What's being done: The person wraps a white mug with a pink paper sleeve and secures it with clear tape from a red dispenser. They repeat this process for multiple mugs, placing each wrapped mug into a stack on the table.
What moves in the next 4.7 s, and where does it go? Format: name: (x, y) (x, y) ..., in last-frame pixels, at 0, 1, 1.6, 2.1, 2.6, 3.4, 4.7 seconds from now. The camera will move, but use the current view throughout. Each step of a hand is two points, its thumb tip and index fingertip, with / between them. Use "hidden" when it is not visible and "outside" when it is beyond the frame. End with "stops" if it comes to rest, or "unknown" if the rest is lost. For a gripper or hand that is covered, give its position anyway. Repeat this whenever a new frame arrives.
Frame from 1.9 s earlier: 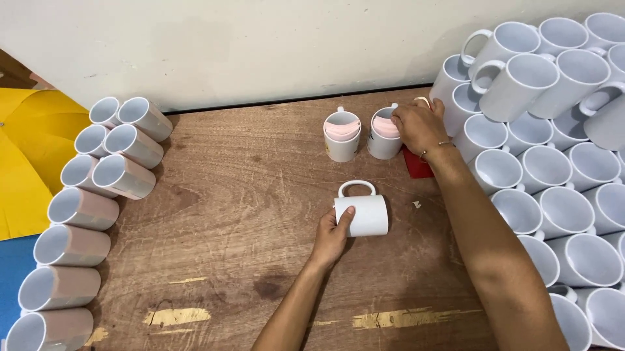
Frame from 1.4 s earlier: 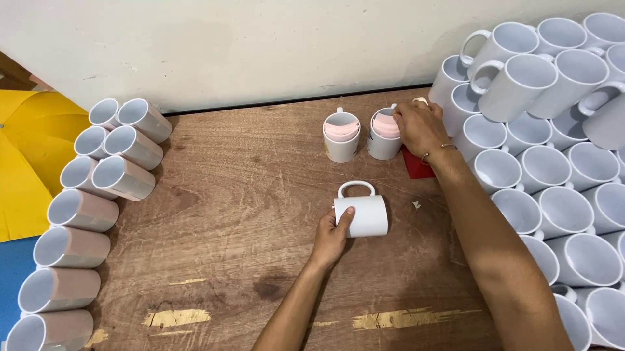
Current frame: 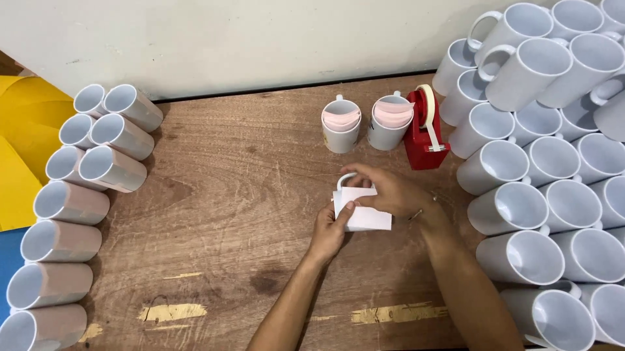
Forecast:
right hand: (355, 203)/(338, 172) (369, 224)/(376, 190) (373, 227)/(379, 192) (371, 231)/(380, 197) (372, 233)/(381, 195) (372, 234)/(382, 196) (376, 227)/(385, 184)

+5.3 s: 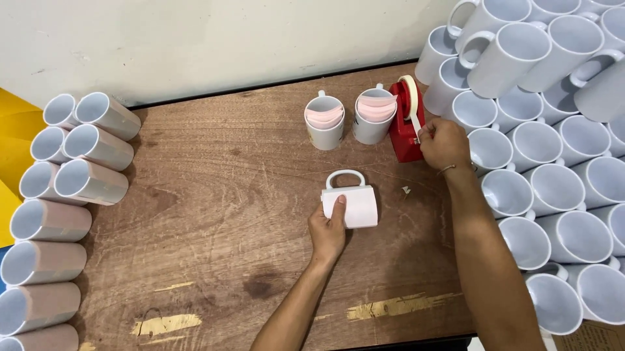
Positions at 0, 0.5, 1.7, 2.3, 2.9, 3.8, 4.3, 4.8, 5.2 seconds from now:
piece of clear tape: (417, 131) (422, 143) (361, 194) (349, 196) (349, 199) hidden hidden hidden hidden
left hand: (344, 195)/(346, 210) (344, 194)/(346, 211) (345, 202)/(348, 218) (345, 205)/(346, 218) (345, 204)/(346, 217) (344, 197)/(346, 210) (353, 218)/(345, 222) stops
right hand: (423, 131)/(423, 134) (425, 146)/(431, 135) (363, 193)/(359, 193) (351, 202)/(349, 196) (350, 204)/(358, 194) (366, 230)/(365, 185) (364, 225)/(364, 185) (363, 225)/(364, 182) (364, 224)/(366, 180)

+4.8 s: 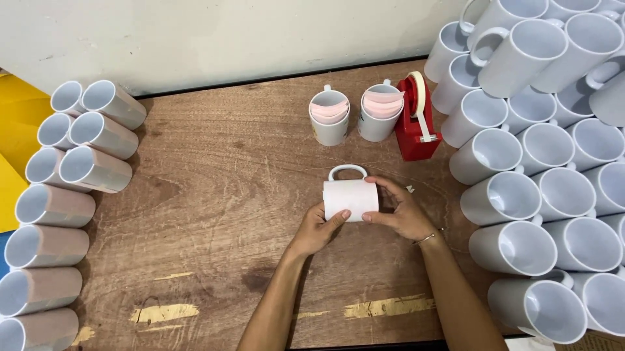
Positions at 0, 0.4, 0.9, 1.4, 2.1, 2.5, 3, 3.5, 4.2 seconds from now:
piece of clear tape: hidden hidden (424, 130) (429, 132) (430, 141) (429, 145) (423, 159) (361, 207) (355, 210)
right hand: (364, 222)/(367, 179) (365, 221)/(369, 177) (429, 127)/(430, 130) (432, 132)/(432, 130) (434, 144)/(439, 137) (432, 145)/(439, 140) (427, 159)/(437, 159) (364, 210)/(377, 209) (360, 210)/(372, 213)

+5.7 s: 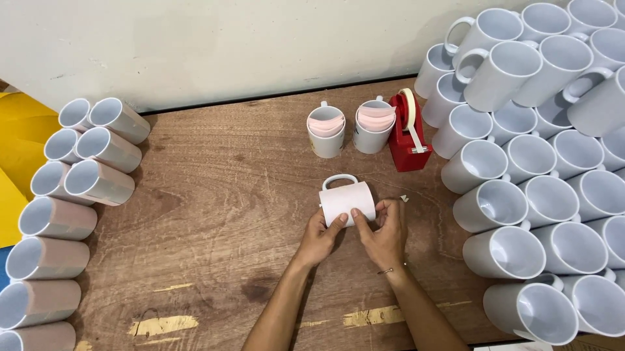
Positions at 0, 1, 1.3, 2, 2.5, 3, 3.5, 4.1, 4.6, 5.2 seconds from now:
white ceramic mug: (347, 202) (348, 204) (348, 203) (349, 205) (360, 196) (289, 203) (131, 227) (77, 219) (76, 218) (87, 217)
pink paper sleeve: (347, 202) (348, 204) (348, 203) (347, 206) (367, 219) hidden hidden hidden hidden (102, 222)
left hand: (350, 211)/(347, 213) (351, 209)/(347, 214) (349, 210)/(347, 213) (353, 215)/(349, 219) (358, 229)/(341, 205) (304, 227)/(274, 189) (150, 237)/(103, 230) (103, 221)/(54, 229) (100, 220)/(49, 232) (252, 215)/(240, 201)
right hand: (354, 210)/(377, 208) (354, 226)/(382, 199) (363, 225)/(397, 190) (361, 239)/(352, 192) (348, 228)/(369, 179) (288, 236)/(294, 177) (136, 253)/(129, 204) (93, 239)/(79, 196) (97, 235)/(87, 192) (281, 212)/(283, 184)

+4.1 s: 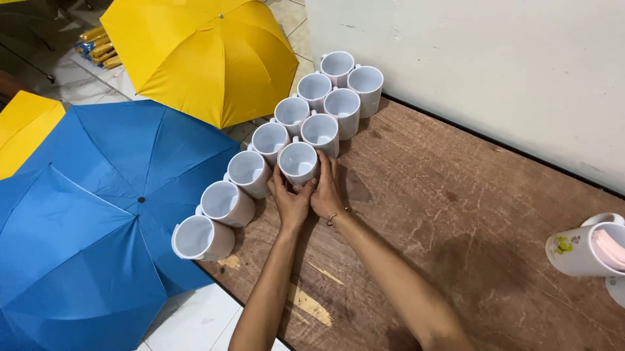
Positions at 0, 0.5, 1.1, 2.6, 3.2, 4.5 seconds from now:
left hand: (317, 181)/(280, 162) (318, 181)/(279, 165) (457, 281)/(451, 257) outside outside outside
right hand: (299, 190)/(316, 150) (307, 191)/(327, 153) (496, 306)/(516, 278) outside outside outside

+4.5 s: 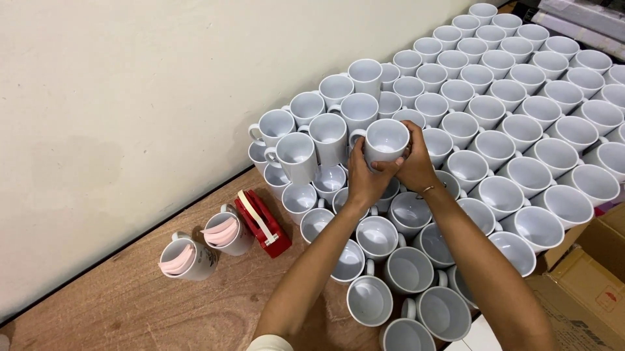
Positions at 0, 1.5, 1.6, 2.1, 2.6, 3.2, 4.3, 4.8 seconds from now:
white ceramic mug: (386, 143) (203, 338) (217, 343) (227, 345) (225, 348) outside stops
pink paper sleeve: hidden hidden hidden hidden hidden (172, 267) (133, 255) outside
left hand: (402, 162)/(361, 138) (166, 350)/(187, 348) (174, 348)/(198, 346) (195, 350)/(211, 346) outside outside outside outside
right hand: (374, 165)/(400, 123) outside outside outside/(208, 343) (217, 344)/(212, 319) (177, 264)/(178, 261) (150, 248)/(143, 231) outside

